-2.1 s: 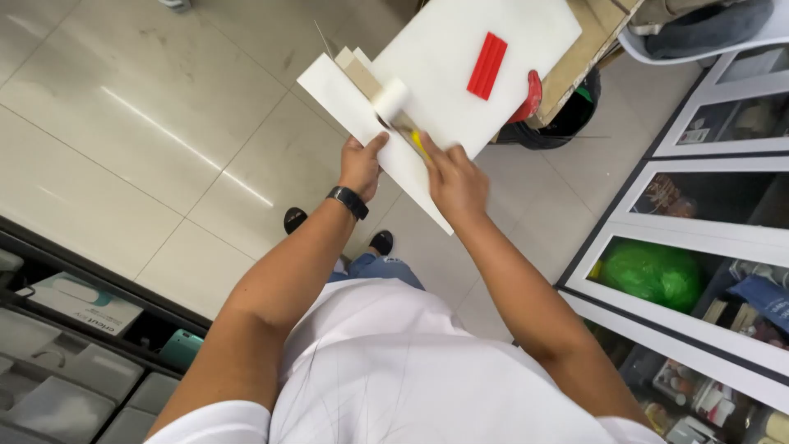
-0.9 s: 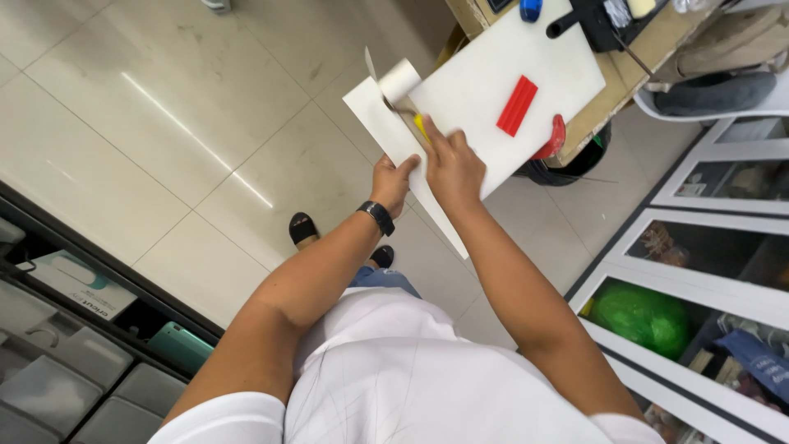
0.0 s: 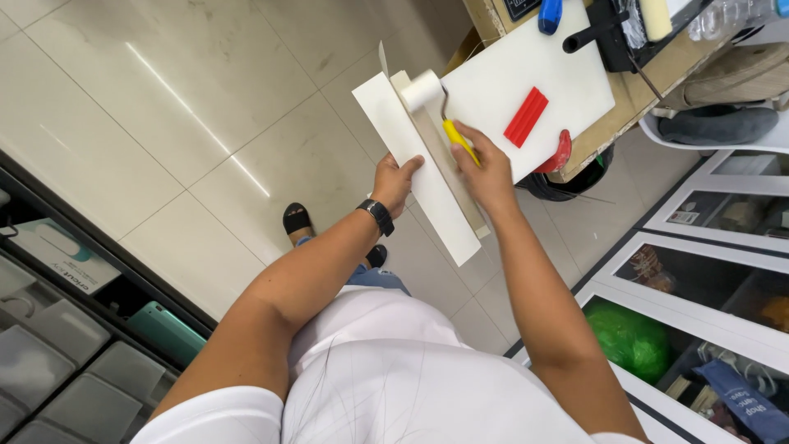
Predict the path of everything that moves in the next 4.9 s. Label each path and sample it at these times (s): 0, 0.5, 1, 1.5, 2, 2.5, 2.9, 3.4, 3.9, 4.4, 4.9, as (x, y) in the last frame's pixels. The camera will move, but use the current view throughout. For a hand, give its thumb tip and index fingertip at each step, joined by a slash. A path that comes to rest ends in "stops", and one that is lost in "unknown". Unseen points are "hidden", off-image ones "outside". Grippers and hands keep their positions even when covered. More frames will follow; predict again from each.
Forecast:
small paint roller with yellow handle: (448, 125) (437, 106) (450, 128) (486, 188) (469, 175) (468, 174) (450, 130) (457, 140) (471, 154) (507, 223) (513, 247)
right hand: (455, 146)/(457, 123) (446, 125)/(446, 103) (460, 147)/(461, 125) (493, 207)/(493, 185) (475, 200)/(475, 174) (474, 198)/(476, 173) (453, 149)/(456, 125) (462, 159)/(463, 136) (477, 172)/(478, 152) (510, 243)/(513, 221) (516, 270)/(519, 248)

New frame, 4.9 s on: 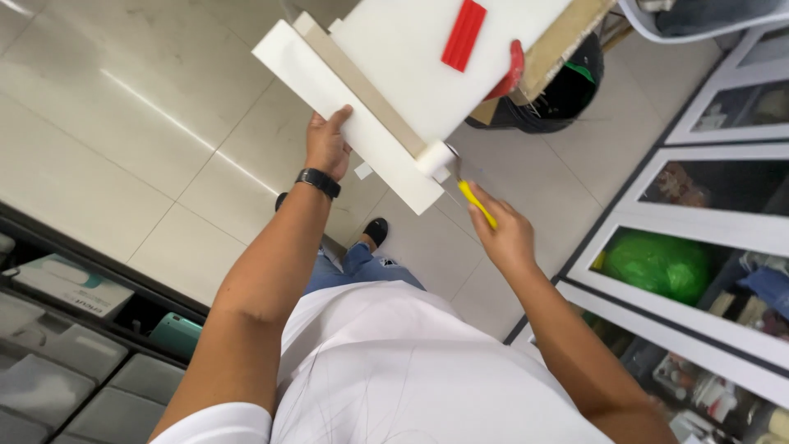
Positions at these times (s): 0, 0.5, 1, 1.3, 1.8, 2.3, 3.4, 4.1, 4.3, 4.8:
white paper-covered cardboard piece: (351, 113) (353, 115) (351, 113) (350, 112) (351, 112) (349, 105) (370, 62) (386, 96) (391, 94) (386, 89)
small paint roller with yellow handle: (464, 186) (473, 191) (474, 191) (464, 180) (452, 165) outside outside hidden hidden hidden
red plastic scraper: (464, 35) (464, 35) (464, 35) (464, 35) (464, 35) (464, 35) outside (344, 119) (346, 131) (360, 124)
left hand: (350, 105)/(342, 96) (351, 107)/(341, 97) (347, 108)/(339, 99) (348, 108)/(340, 99) (347, 105)/(340, 95) (344, 100)/(341, 92) (371, 75)/(396, 60) (376, 92)/(385, 84) (378, 90)/(387, 83) (379, 84)/(385, 79)
right hand: (474, 210)/(472, 186) (481, 209)/(481, 186) (483, 212)/(482, 187) (471, 199)/(471, 176) (461, 184)/(459, 161) (535, 24)/outside outside (372, 87)/(353, 85) (373, 102)/(359, 95) (395, 96)/(357, 102)

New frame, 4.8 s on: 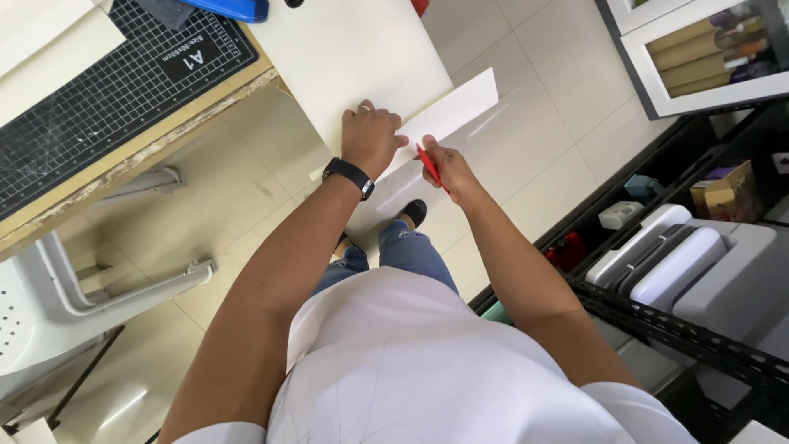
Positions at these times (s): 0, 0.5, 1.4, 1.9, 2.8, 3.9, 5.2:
red plastic scraper: (430, 166) (432, 158) (496, 94) (435, 129) (440, 117) (389, 149) (407, 134)
left hand: (402, 140)/(396, 132) (412, 180)/(423, 148) (383, 168)/(406, 129) (391, 169)/(406, 129) (383, 181)/(360, 123) (383, 178)/(359, 121) (362, 198)/(299, 154)
right hand: (426, 132)/(416, 166) (425, 129)/(423, 164) (501, 109)/(520, 76) (448, 145)/(444, 117) (447, 135)/(448, 115) (417, 163)/(393, 139) (415, 155)/(410, 131)

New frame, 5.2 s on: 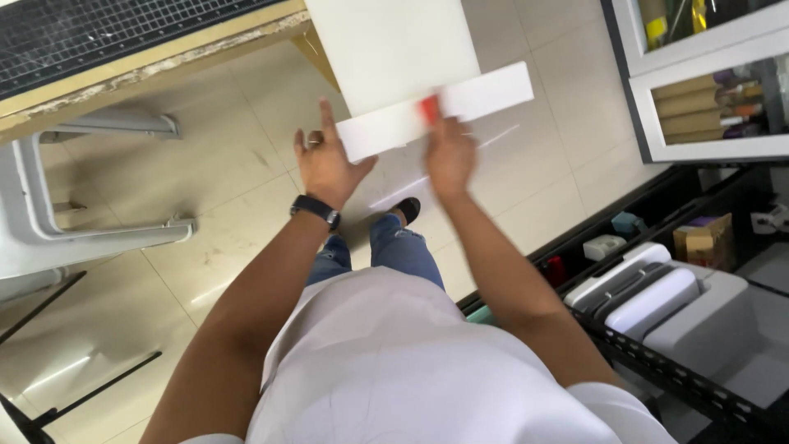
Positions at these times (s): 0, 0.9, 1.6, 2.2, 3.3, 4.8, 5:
red plastic scraper: (429, 111) (443, 114) (421, 120) (402, 121) (356, 141) (366, 140) (375, 152)
left hand: (375, 162)/(322, 102) (372, 169)/(333, 107) (369, 171)/(335, 112) (371, 166)/(335, 109) (368, 164)/(338, 118) (355, 145)/(358, 150) (353, 146)/(357, 151)
right hand: (434, 130)/(435, 104) (446, 131)/(458, 95) (426, 139)/(427, 102) (419, 140)/(407, 113) (372, 161)/(360, 130) (380, 139)/(368, 133) (389, 149)/(378, 147)

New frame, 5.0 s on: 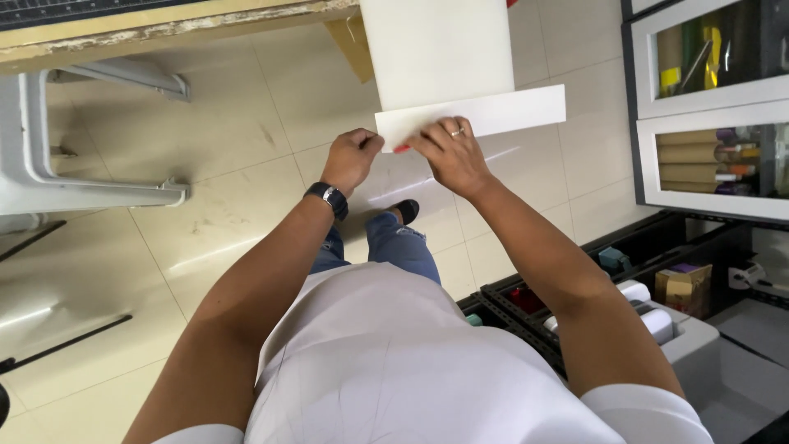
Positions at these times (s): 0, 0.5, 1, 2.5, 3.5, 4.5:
white paper-covered cardboard piece: (471, 117) (470, 116) (471, 115) (472, 116) (476, 116) (426, 125)
red plastic scraper: (403, 147) (388, 132) (399, 147) (478, 121) (406, 136) (493, 113)
left hand: (381, 137)/(381, 142) (375, 129)/(382, 141) (374, 128)/(386, 138) (375, 130)/(383, 139) (397, 156)/(376, 103) (345, 169)/(317, 112)
right hand: (418, 146)/(407, 142) (404, 128)/(395, 126) (415, 143)/(405, 140) (478, 138)/(494, 107) (417, 163)/(414, 129) (498, 135)/(500, 107)

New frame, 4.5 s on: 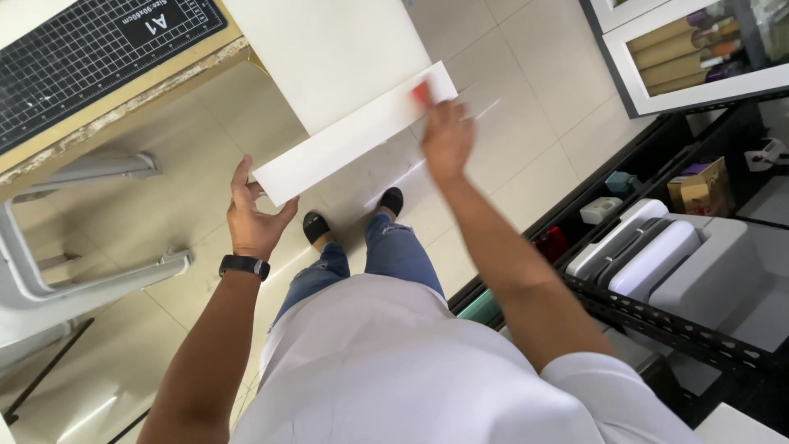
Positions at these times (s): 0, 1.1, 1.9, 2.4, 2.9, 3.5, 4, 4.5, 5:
red plastic scraper: (422, 96) (437, 84) (447, 99) (450, 90) (445, 78) (434, 79) (373, 117) (409, 89) (352, 124)
left hand: (295, 201)/(244, 160) (412, 126)/(412, 115) (415, 125)/(414, 114) (416, 124)/(413, 114) (408, 127)/(407, 113) (393, 134)/(382, 119) (390, 135)/(357, 119) (366, 151)/(336, 123) (321, 184)/(243, 164)
right hand: (435, 116)/(424, 88) (455, 85)/(435, 78) (464, 90)/(450, 95) (467, 85)/(451, 86) (461, 75)/(445, 71) (448, 76)/(432, 72) (391, 113)/(366, 110) (423, 90)/(402, 71) (367, 119)/(340, 111)

